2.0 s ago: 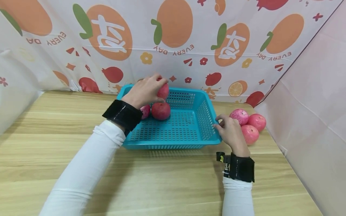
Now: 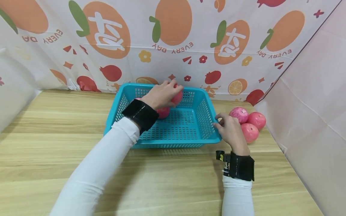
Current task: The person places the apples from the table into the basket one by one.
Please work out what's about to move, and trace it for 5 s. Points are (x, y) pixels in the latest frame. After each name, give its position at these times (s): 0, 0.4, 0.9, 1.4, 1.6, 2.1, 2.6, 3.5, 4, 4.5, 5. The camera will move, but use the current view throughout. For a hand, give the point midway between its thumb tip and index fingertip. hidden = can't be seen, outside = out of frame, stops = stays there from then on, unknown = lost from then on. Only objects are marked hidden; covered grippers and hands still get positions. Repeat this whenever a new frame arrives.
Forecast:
red apple: (175, 96) (178, 97) (181, 99) (183, 101) (183, 102) (184, 105) (185, 110) (181, 112) stops
left hand: (171, 99) (174, 101) (177, 102) (179, 104) (180, 106) (180, 107) (181, 111) (177, 113) (177, 113) (180, 108) (179, 99)

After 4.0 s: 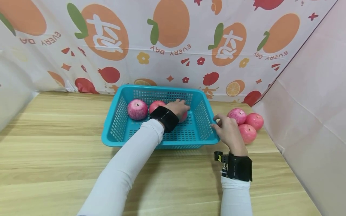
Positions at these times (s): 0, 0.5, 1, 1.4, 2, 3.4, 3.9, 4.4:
left hand: (175, 114) (179, 109) (177, 100) (167, 99) (148, 95) (102, 102) (102, 112) (105, 108)

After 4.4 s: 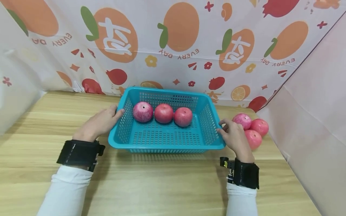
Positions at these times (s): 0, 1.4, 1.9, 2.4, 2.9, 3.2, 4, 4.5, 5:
right hand: (209, 126) (209, 128) (213, 122) (229, 120) (233, 124) (234, 124) (237, 127) stops

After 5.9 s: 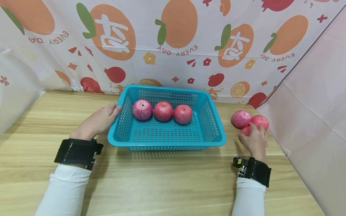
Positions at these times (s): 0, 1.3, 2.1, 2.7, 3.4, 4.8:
red apple: (249, 136) (248, 137) (248, 137) (250, 134) (251, 132) (247, 125)
right hand: (237, 128) (237, 132) (236, 133) (240, 129) (241, 127) (238, 120)

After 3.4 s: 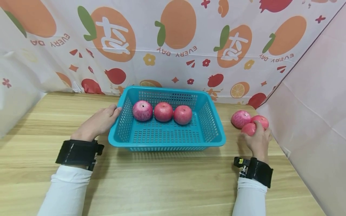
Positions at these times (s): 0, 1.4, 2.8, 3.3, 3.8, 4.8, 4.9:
red apple: (251, 132) (247, 125) (236, 117) (224, 102) (214, 98) (194, 94) (191, 94)
left hand: (111, 109) (111, 109) (111, 117) stops
right hand: (241, 127) (238, 120) (225, 112) (214, 99) (202, 94) (179, 92) (177, 93)

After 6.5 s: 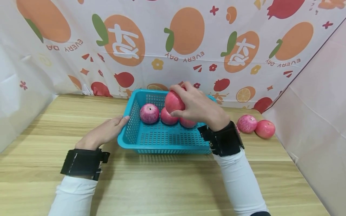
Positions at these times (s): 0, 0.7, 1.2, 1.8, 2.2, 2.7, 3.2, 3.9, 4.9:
red apple: (175, 103) (171, 107) (166, 109) (160, 115) (157, 115) (154, 118) (152, 122) (152, 126) (152, 131)
right hand: (160, 102) (156, 107) (151, 111) (144, 116) (142, 117) (139, 120) (138, 123) (137, 127) (135, 131)

